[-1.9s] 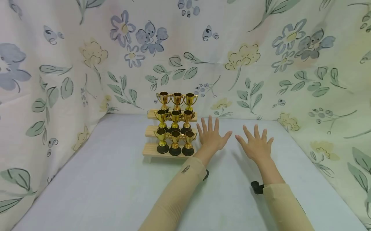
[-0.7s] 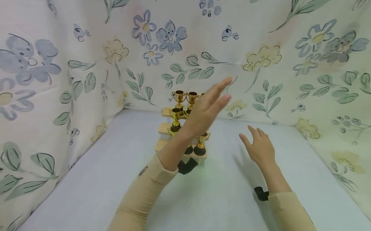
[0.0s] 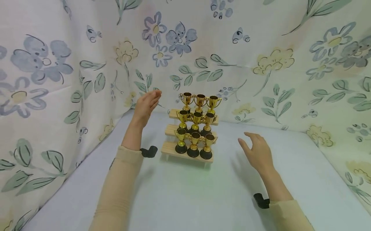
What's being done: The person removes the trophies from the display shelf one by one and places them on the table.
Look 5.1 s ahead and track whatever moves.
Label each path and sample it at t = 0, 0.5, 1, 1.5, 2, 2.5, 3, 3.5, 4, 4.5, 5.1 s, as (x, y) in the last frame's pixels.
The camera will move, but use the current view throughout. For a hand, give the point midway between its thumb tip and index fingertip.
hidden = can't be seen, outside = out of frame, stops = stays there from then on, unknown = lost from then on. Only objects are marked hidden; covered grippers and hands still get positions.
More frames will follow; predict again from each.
small gold trophy with black base: (208, 146) (208, 146) (208, 146) (208, 146) (208, 146) (208, 146) (207, 146) (207, 147) (212, 147) (222, 145) (229, 138)
left hand: (156, 91) (165, 108) (169, 111) stops
right hand: (242, 137) (237, 137) (231, 137) (231, 136) (226, 131) (213, 137) (210, 141) (210, 141) (215, 142) (226, 140) (233, 132)

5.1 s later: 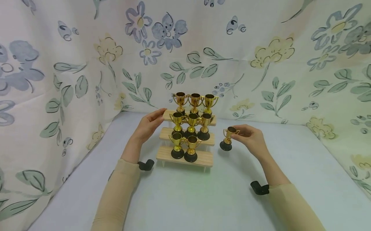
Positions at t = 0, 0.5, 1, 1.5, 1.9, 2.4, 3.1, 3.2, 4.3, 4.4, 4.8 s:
right hand: (232, 132) (232, 127) (231, 125) (229, 127) (229, 128) (229, 127) (236, 117) (236, 116) (215, 128) (211, 130) (199, 137)

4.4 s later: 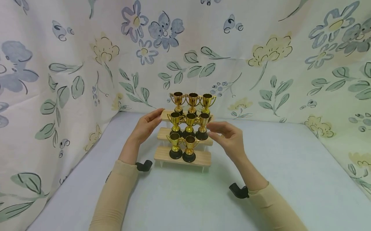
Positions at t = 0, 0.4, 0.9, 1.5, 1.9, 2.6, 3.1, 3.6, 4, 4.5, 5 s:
small gold trophy with black base: (189, 149) (189, 149) (189, 149) (189, 148) (189, 149) (189, 149) (193, 149) (199, 148) (204, 148) (210, 149) (219, 146)
right hand: (209, 130) (197, 137) (193, 141) (191, 141) (190, 141) (191, 142) (194, 142) (202, 141) (207, 140) (214, 141) (224, 138)

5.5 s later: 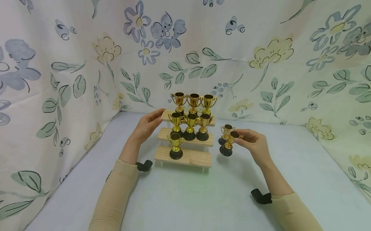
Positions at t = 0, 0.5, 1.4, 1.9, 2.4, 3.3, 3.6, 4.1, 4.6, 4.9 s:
small gold trophy with black base: (229, 144) (238, 141) (244, 137) (243, 136) (242, 137) stops
right hand: (235, 136) (243, 133) (249, 129) (248, 128) (246, 129) (245, 130) (245, 130) (245, 130) (249, 126) (247, 125)

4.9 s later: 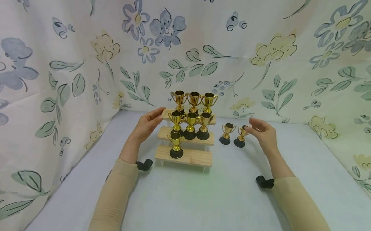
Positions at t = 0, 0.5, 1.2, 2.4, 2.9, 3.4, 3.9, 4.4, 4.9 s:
small gold trophy with black base: (176, 145) (176, 145) (176, 145) (176, 145) (176, 145) (176, 145) (176, 146) (179, 147) (185, 147)
right hand: (248, 123) (248, 119) (226, 124) (186, 138) (183, 138) (181, 139) (181, 139) (183, 140) (191, 140)

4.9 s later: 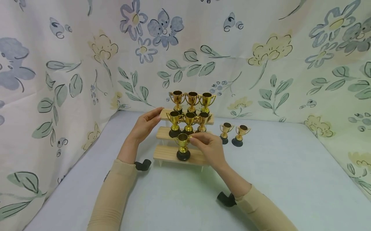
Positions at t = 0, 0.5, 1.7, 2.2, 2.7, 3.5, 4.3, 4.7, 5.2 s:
small gold trophy with black base: (183, 147) (191, 148) (220, 143) (232, 140) (244, 136) (253, 134) (254, 137) stops
right hand: (189, 139) (198, 141) (230, 135) (242, 131) (255, 128) (265, 127) (265, 129) stops

